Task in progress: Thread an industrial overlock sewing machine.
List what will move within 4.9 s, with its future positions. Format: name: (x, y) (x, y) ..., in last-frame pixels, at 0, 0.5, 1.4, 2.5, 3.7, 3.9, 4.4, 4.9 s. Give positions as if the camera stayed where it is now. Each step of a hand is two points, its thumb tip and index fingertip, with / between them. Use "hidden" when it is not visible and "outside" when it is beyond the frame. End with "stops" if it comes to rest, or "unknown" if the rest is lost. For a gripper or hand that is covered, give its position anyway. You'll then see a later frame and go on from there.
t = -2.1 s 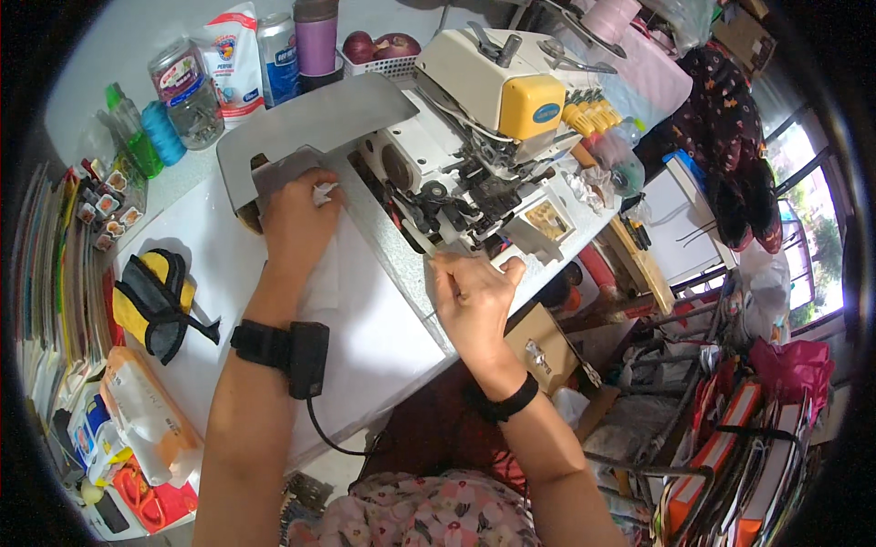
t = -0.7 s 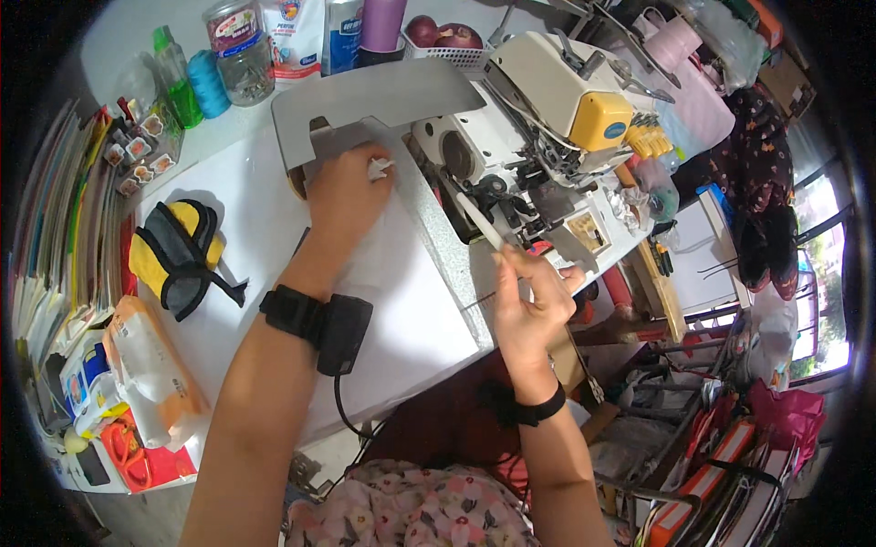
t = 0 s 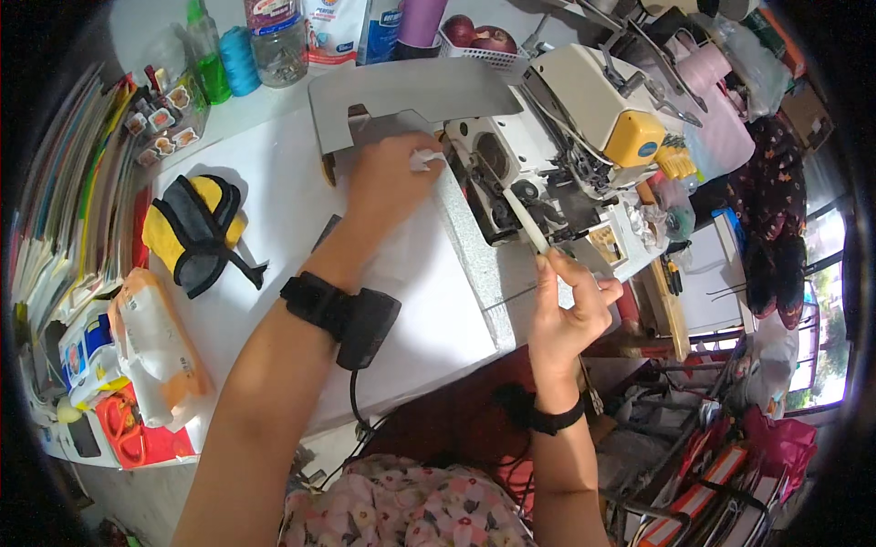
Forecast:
white-handled screwdriver: (517, 208) (516, 208) (520, 206) (520, 204) (527, 206) (533, 202) (546, 208) (579, 203)
crumpled white tissue: (424, 160) (444, 168) (453, 162) (468, 171) (465, 163) (466, 163) (469, 150) (480, 122)
left hand: (436, 171)/(431, 152) (454, 184)/(450, 164) (436, 169)/(434, 156) (462, 186)/(447, 134) (459, 171)/(441, 120) (458, 167)/(448, 122) (460, 162)/(457, 137) (475, 130)/(476, 98)
right hand: (544, 265)/(549, 267) (543, 266)/(549, 266) (543, 263)/(552, 257) (546, 261)/(552, 258) (550, 261)/(558, 259) (557, 263)/(567, 257) (573, 274)/(583, 270) (603, 270)/(612, 269)

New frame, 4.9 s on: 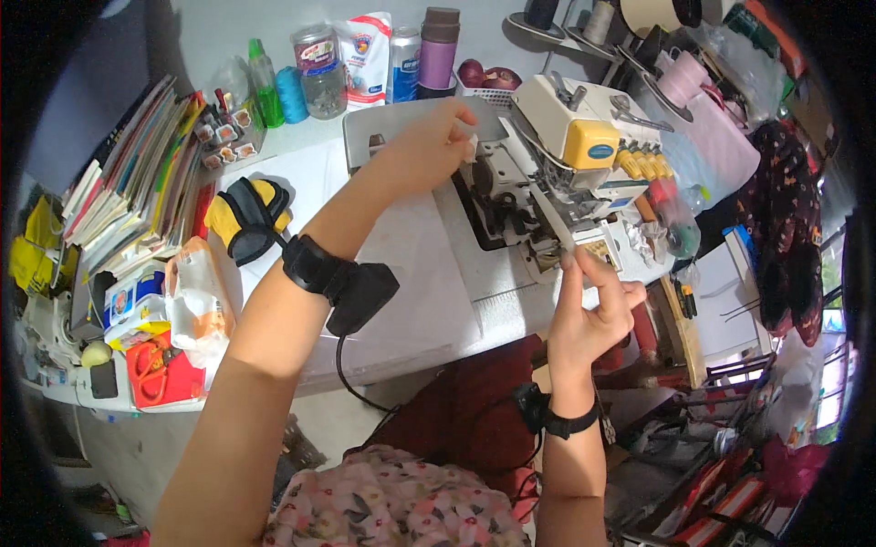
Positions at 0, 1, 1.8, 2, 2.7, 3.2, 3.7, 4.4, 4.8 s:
white-handled screwdriver: (542, 204) (582, 200) (663, 383) (655, 408) (679, 304) (653, 283) stops
crumpled white tissue: (471, 148) (473, 109) (639, 327) (640, 354) (663, 252) (634, 238) (630, 238) (628, 242) (643, 239)
left hand: (466, 154)/(468, 129) (457, 113)/(471, 95) (631, 331)/(637, 311) (632, 354)/(638, 338) (656, 250)/(656, 234) (629, 233)/(632, 223) (620, 236)/(618, 231) (627, 230)/(623, 221) (636, 233)/(628, 224)
right hand: (569, 262)/(575, 259) (599, 256)/(609, 258) (665, 432)/(673, 431) (656, 446)/(659, 444) (672, 341)/(674, 339) (650, 309)/(652, 309) stops

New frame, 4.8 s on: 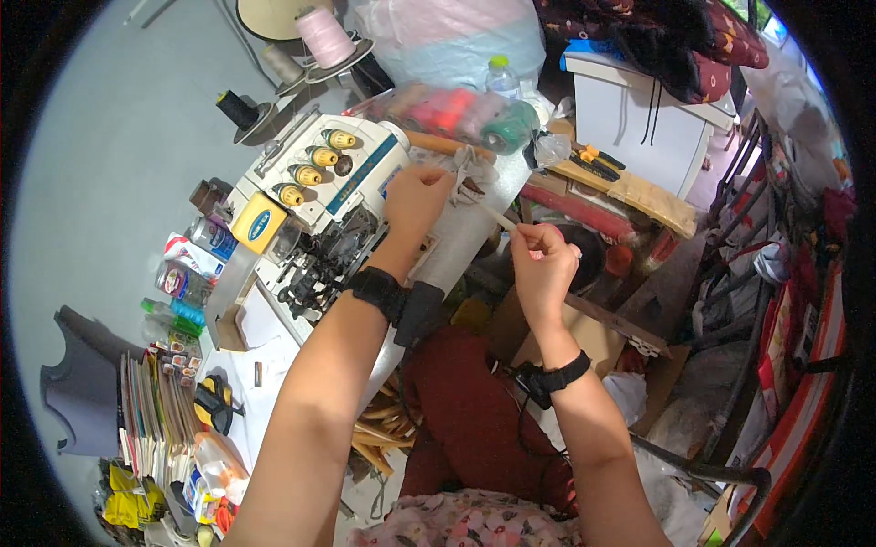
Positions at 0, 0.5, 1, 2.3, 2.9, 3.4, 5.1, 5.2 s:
white-handled screwdriver: (491, 212) (496, 213) (482, 210) (311, 333) (312, 323) (311, 322) stops
crumpled white tissue: (461, 175) (457, 174) (420, 196) (270, 298) stops
left hand: (444, 181)/(436, 178) (435, 174)/(432, 180) (395, 205)/(403, 212) (266, 314)/(271, 310) (263, 315)/(270, 313) stops
right hand: (515, 235)/(521, 235) (516, 236)/(521, 236) (508, 236)/(511, 236) (333, 349)/(324, 350) (332, 343)/(323, 340) (333, 343)/(326, 345) (323, 341)/(321, 342) (324, 341)/(321, 342)

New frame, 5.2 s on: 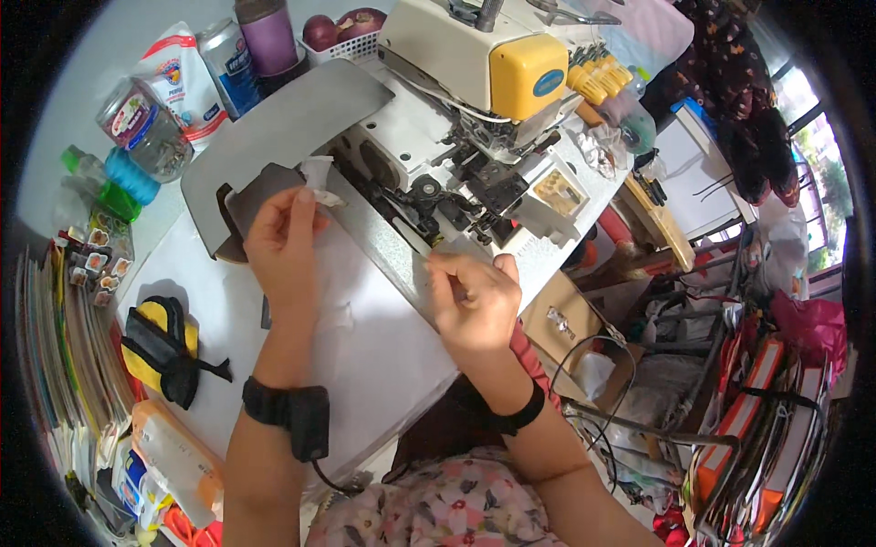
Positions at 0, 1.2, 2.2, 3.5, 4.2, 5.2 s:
white-handled screwdriver: (404, 230) (424, 238) (415, 248) (419, 245) (439, 250) (454, 260)
crumpled white tissue: (319, 181) (344, 192) (368, 191) (380, 205) (378, 198) (330, 177)
left hand: (300, 198)/(305, 195) (331, 201)/(331, 201) (361, 216)/(358, 201) (361, 222)/(370, 211) (361, 208)/(362, 205) (319, 180)/(316, 190)
right hand: (432, 270)/(431, 271) (463, 282)/(469, 284) (456, 290)/(462, 292) (452, 278)/(455, 280) (475, 282)/(478, 280) (473, 292)/(483, 293)

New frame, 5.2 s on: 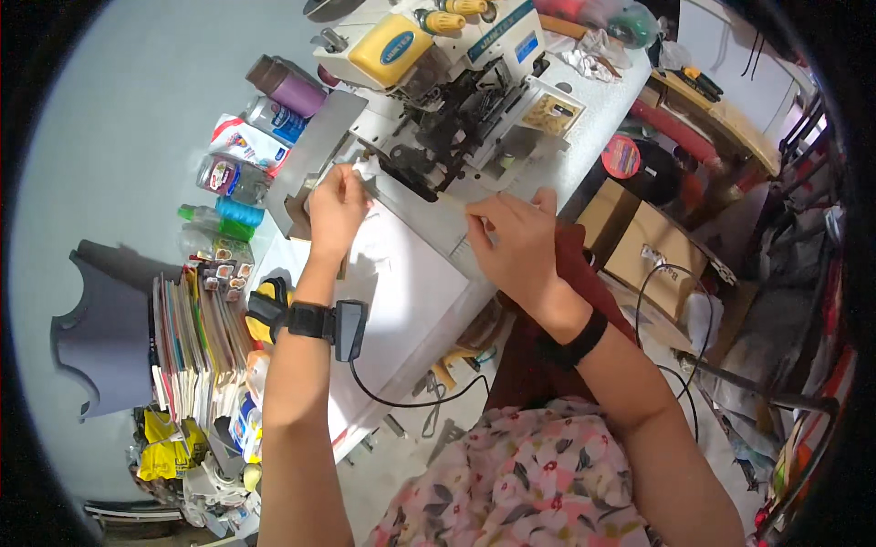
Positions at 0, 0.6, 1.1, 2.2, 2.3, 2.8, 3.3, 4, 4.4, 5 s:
white-handled screwdriver: (445, 200) (456, 201) (460, 198) (617, 192) (656, 156) (632, 102) (617, 102) (618, 116) (447, 227) (442, 205)
crumpled white tissue: (365, 170) (345, 142) (545, 45) (576, 52) (576, 51) (577, 51) (581, 14) (324, 90) (327, 148) (356, 155)
left hand: (356, 174)/(360, 181) (326, 149)/(332, 157) (519, 36)/(511, 47) (560, 46)/(550, 47) (561, 48)/(551, 50) (563, 52)/(554, 55) (560, 13)/(550, 15) (306, 124)/(311, 124) (327, 169)/(332, 165) (351, 173)/(355, 172)
right hand: (477, 223)/(478, 221) (489, 227)/(491, 223) (479, 217)/(482, 215) (624, 213)/(637, 213) (670, 182)/(681, 187) (628, 130)/(640, 131) (613, 136)/(623, 134) (632, 166)/(642, 163) (489, 257)/(484, 250) (467, 218)/(461, 212)

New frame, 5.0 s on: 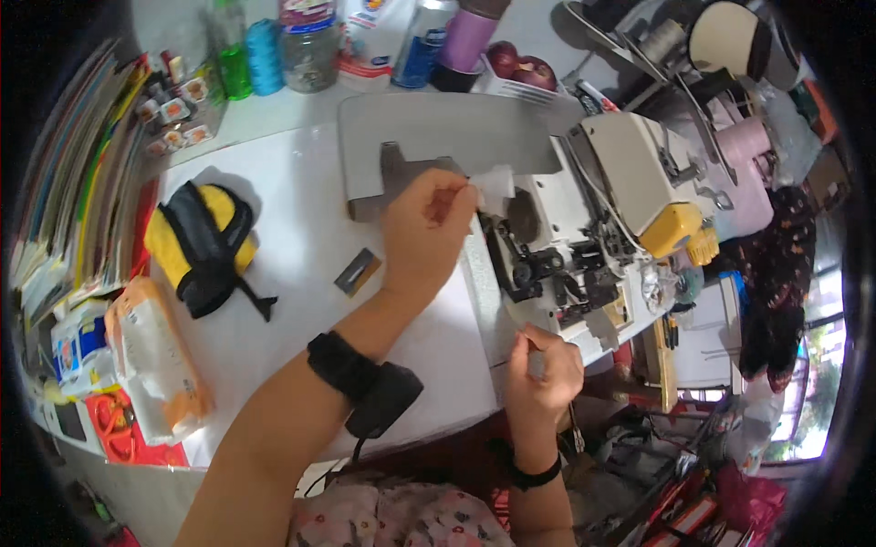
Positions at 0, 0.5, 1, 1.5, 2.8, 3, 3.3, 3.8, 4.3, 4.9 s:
white-handled screwdriver: (509, 308) (499, 284) (499, 287) (498, 282) (510, 291) (519, 301) (508, 295) (513, 304) (502, 297) (519, 308)
crumpled white tissue: (493, 186) (478, 182) (468, 184) (473, 182) (462, 179) (466, 180) (466, 185) (459, 186) (461, 187) (452, 183)
left hand: (470, 195)/(467, 194) (455, 187)/(452, 189) (451, 186)/(449, 190) (452, 186)/(449, 186) (444, 181)/(443, 183) (446, 183)/(444, 184) (447, 185)/(448, 188) (445, 189)/(444, 192) (444, 187)/(443, 192) (440, 187)/(436, 191)
right hand: (521, 339)/(528, 334) (505, 317)/(511, 317) (502, 322)/(506, 326) (504, 314)/(506, 312) (521, 325)/(525, 309) (525, 340)/(535, 309) (512, 340)/(522, 314) (513, 342)/(529, 320) (506, 330)/(511, 317) (519, 343)/(528, 317)

